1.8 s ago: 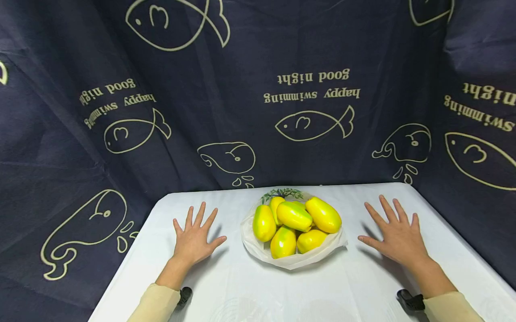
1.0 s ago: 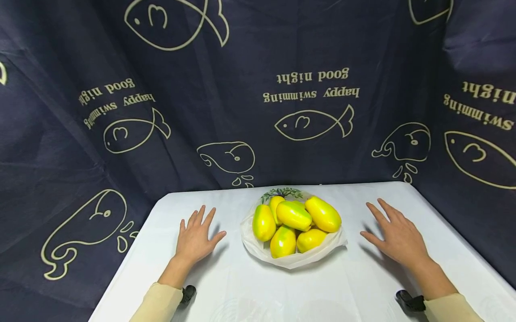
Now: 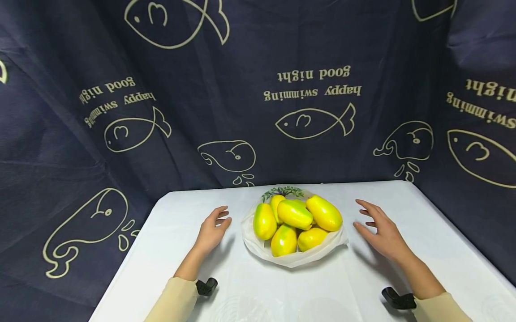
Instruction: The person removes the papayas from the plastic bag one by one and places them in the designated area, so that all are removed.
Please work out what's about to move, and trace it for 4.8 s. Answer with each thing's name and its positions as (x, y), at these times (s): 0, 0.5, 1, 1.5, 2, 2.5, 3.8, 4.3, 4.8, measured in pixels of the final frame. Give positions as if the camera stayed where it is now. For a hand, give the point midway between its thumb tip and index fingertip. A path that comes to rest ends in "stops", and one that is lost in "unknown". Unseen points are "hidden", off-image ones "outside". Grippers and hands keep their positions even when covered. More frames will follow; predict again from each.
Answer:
yellow papaya: (324, 213) (324, 213) (324, 213) (324, 213) (324, 213) (324, 212) (346, 200) (356, 201) (357, 205)
left hand: (229, 213) (243, 211) (249, 211) (252, 213) (251, 214) (251, 216) stops
right hand: (357, 213) (350, 212) (341, 213) (335, 214) (331, 216) (331, 217) (352, 202) (363, 203) (365, 205)

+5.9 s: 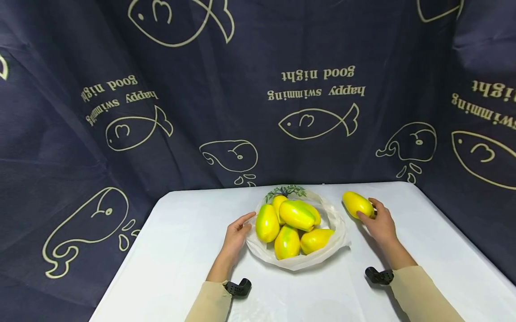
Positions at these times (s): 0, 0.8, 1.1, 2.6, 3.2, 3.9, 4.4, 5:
right hand: (368, 207) (372, 208) (372, 208) (351, 200) (323, 208) (307, 217) stops

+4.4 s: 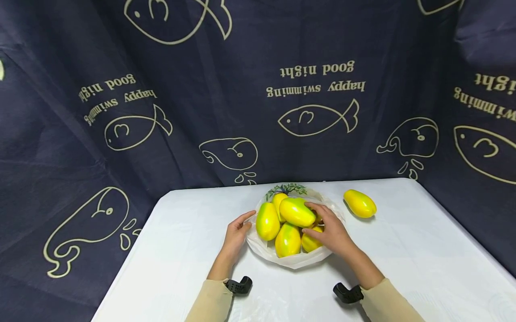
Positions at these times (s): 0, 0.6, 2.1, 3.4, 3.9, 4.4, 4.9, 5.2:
yellow papaya with green streak: (298, 212) (297, 212) (315, 201) (360, 194) (380, 194) (390, 197) (390, 201) (389, 204)
right hand: (305, 218) (306, 217) (327, 207) (372, 202) (392, 202) (401, 204) (404, 208) (402, 211)

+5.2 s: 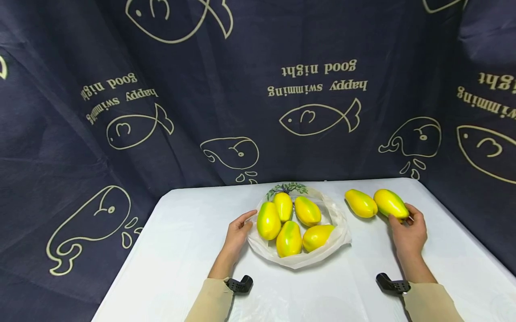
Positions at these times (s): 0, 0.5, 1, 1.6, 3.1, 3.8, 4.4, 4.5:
right hand: (404, 211) (401, 213) (399, 214) (398, 214) (353, 195) (318, 203) (300, 209) (298, 209)

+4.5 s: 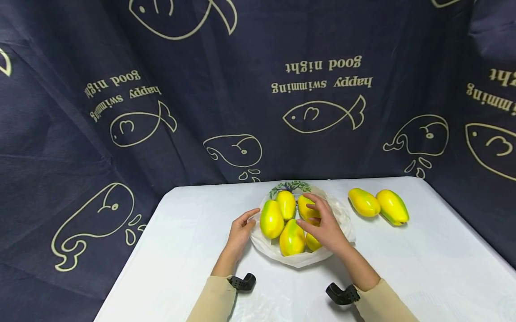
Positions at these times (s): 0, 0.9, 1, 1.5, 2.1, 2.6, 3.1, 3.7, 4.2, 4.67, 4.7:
yellow papaya with green streak: (272, 219) (272, 219) (272, 219) (272, 219) (270, 219) (270, 218) (273, 214) (284, 211) (298, 209) (310, 206) (312, 205)
right hand: (301, 208) (278, 212) (276, 213) (270, 215) (269, 217) (268, 217) (271, 215) (283, 211) (298, 207) (312, 205) (313, 205)

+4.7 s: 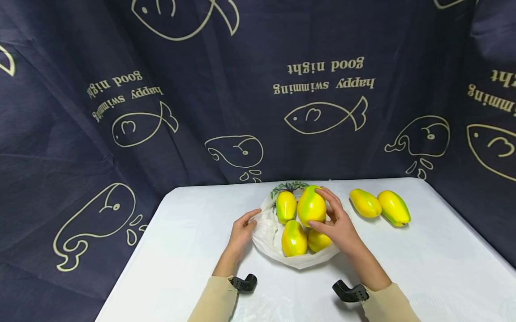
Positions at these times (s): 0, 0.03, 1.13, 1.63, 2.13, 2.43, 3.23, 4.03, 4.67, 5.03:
yellow papaya with green streak: (311, 207) (313, 206) (351, 208) (370, 211) (389, 208) (399, 208) (422, 212) (427, 215) (423, 219) (423, 219)
right hand: (314, 206) (315, 205) (353, 204) (375, 207) (394, 206) (406, 205) (428, 209) (434, 211) stops

